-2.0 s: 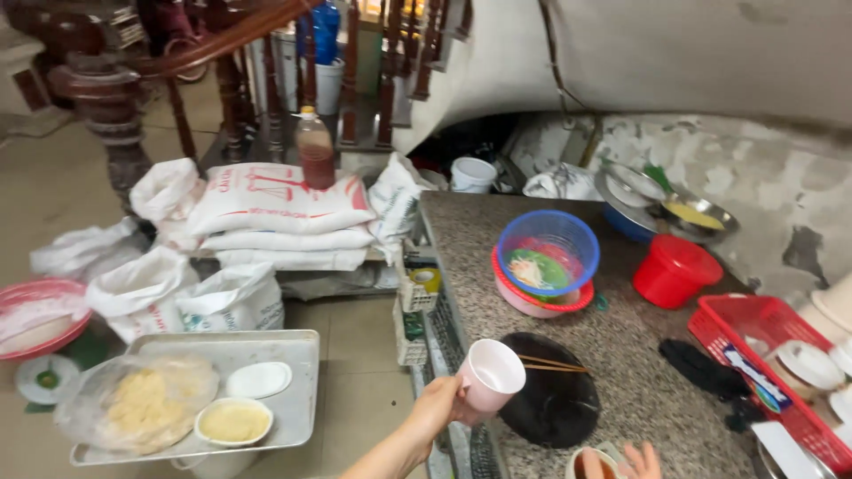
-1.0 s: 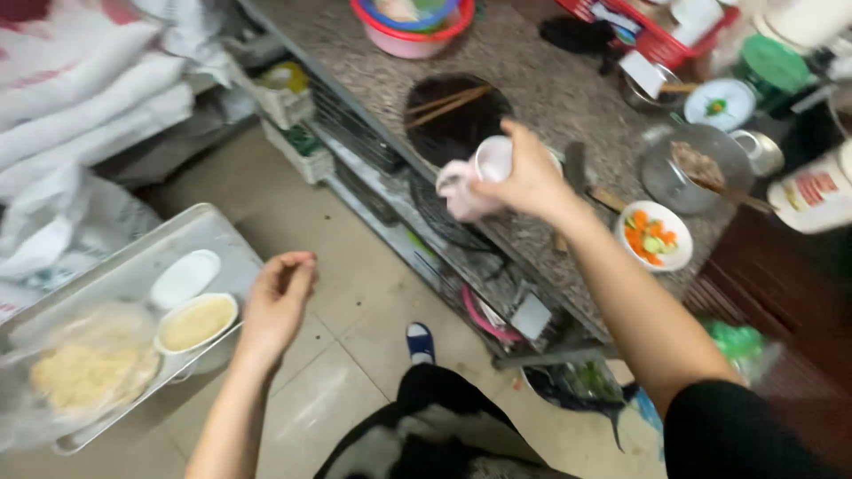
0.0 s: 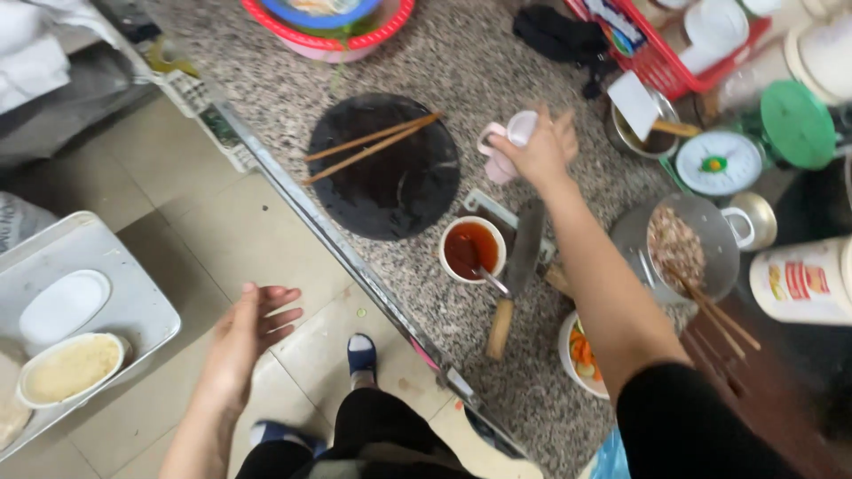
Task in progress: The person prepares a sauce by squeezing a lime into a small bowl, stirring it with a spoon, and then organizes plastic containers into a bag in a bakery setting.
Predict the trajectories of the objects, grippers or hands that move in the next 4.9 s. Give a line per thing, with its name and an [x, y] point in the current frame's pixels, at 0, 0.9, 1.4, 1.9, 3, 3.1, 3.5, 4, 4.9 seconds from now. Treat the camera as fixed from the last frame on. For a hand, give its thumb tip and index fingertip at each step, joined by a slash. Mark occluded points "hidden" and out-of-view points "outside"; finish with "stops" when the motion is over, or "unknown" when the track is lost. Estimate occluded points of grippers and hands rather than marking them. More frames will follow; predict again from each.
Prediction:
left hand: [247, 286]/[285, 296] outside outside unknown
right hand: [492, 144]/[545, 99] outside outside unknown

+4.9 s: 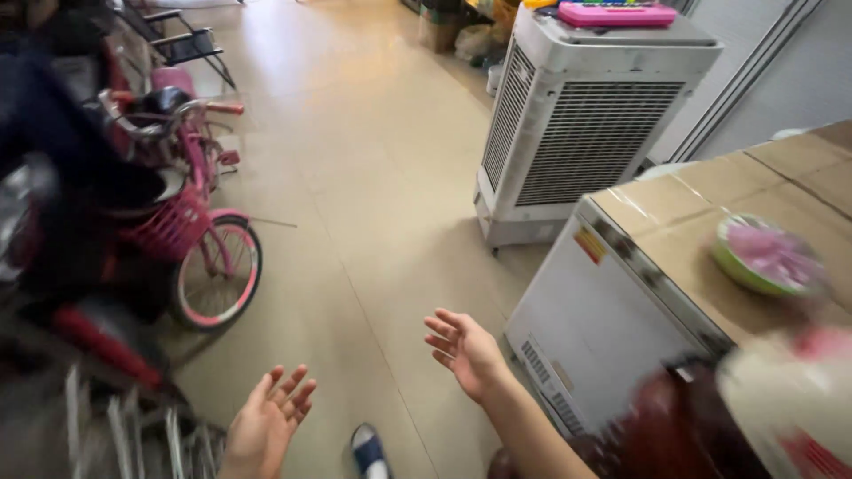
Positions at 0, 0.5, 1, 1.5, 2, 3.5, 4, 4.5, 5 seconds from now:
left hand: [267, 379]/[285, 374] [374, 123]/[386, 129] [353, 67]/[360, 70] outside outside outside outside outside outside
right hand: [453, 315]/[435, 312] [494, 166]/[486, 168] [446, 53]/[441, 61] [471, 17]/[468, 22] outside outside outside outside outside

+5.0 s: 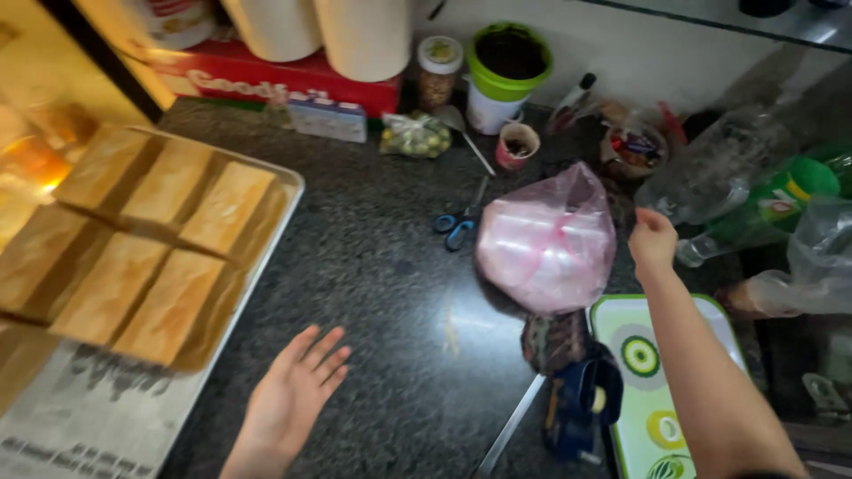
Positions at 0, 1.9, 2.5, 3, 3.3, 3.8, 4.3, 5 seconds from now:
right hand: [642, 221]/[641, 210] outside outside outside outside [746, 475]/[751, 457] [737, 471]/[740, 454] outside/[737, 468]

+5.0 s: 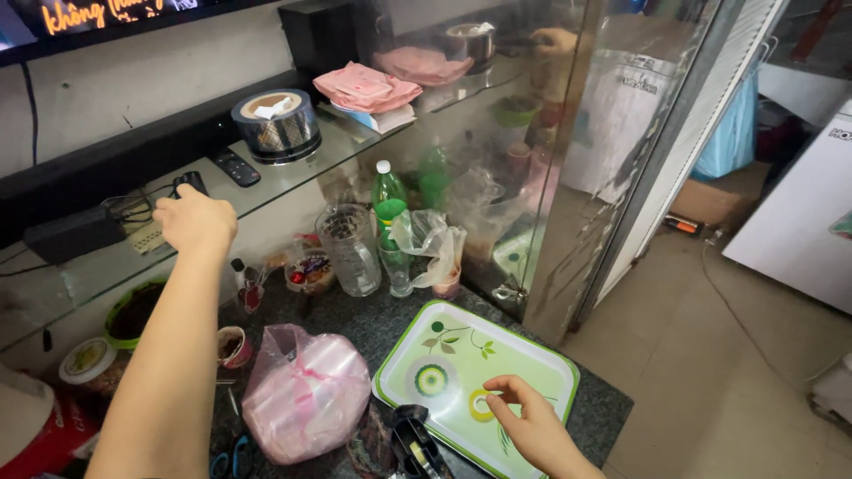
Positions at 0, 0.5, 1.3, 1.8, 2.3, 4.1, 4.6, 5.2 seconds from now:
left hand: [212, 205]/[187, 199] [218, 202]/[186, 195] [522, 288]/[517, 238] [843, 194]/outside outside outside outside outside
right hand: [489, 402]/[488, 390] [503, 409]/[501, 399] [560, 416]/[555, 403] [849, 341]/outside outside unknown

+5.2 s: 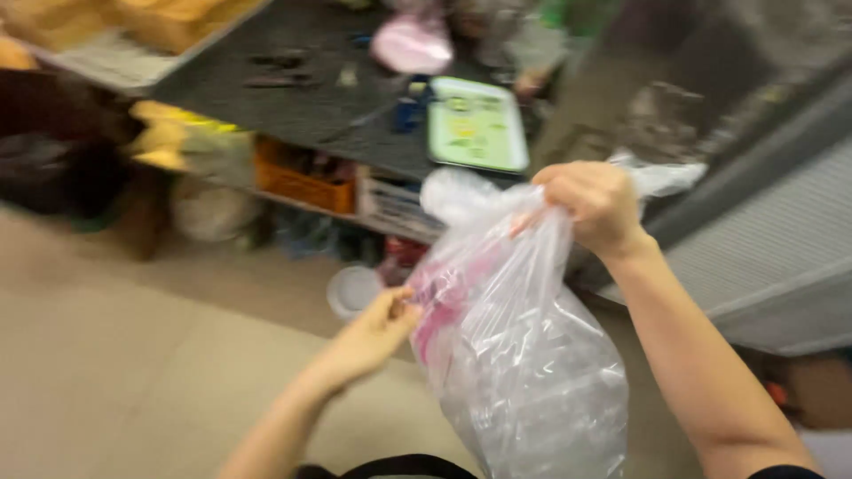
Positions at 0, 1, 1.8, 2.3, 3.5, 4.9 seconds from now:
large clear plastic bag of small containers: [519, 333] [240, 121] [235, 37] [242, 68] [220, 45] [267, 32]
left hand: [414, 318]/[414, 299] [141, 170]/[149, 168] [261, 100]/[265, 88] [283, 109]/[290, 106] [235, 80]/[249, 72] [256, 81]/[222, 34]
right hand: [527, 210]/[555, 205] [303, 108]/[308, 106] [346, 141]/[354, 133] [349, 108]/[350, 113] [351, 47]/[349, 46] outside

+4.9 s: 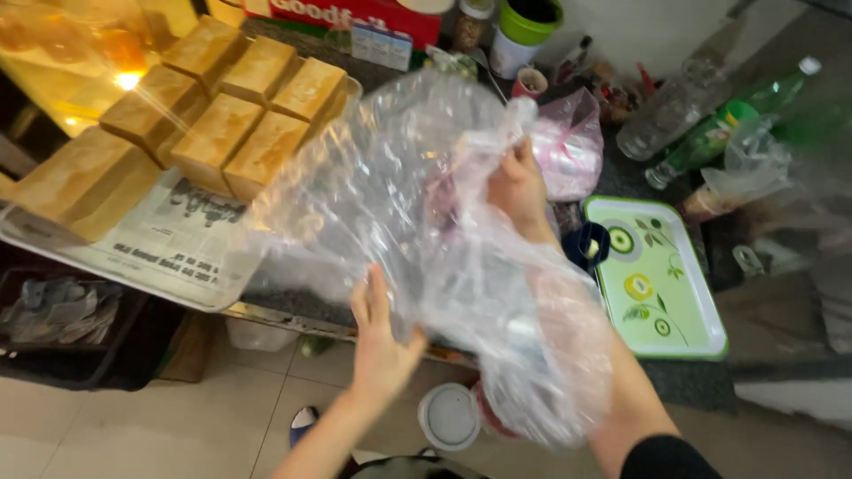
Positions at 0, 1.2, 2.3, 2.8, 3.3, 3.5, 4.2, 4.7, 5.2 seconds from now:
large clear plastic bag of small containers: [419, 233] [431, 278] stops
translucent plastic storage bin: hidden [558, 400] outside outside stops
small pink plastic bag: hidden hidden [492, 376] [492, 376] [508, 397] [516, 408] [554, 458] [628, 432] [609, 404]
left hand: [417, 328]/[366, 267] outside/[409, 458] outside/[452, 467] outside outside outside outside/[532, 463] [598, 460]/[584, 423] [569, 376]/[572, 388]
right hand: [502, 154]/[500, 130] [532, 392]/[532, 390] outside [471, 367]/[465, 359] [466, 353]/[448, 354] [466, 352]/[452, 353] outside [682, 416]/[674, 394] [641, 418]/[656, 376]

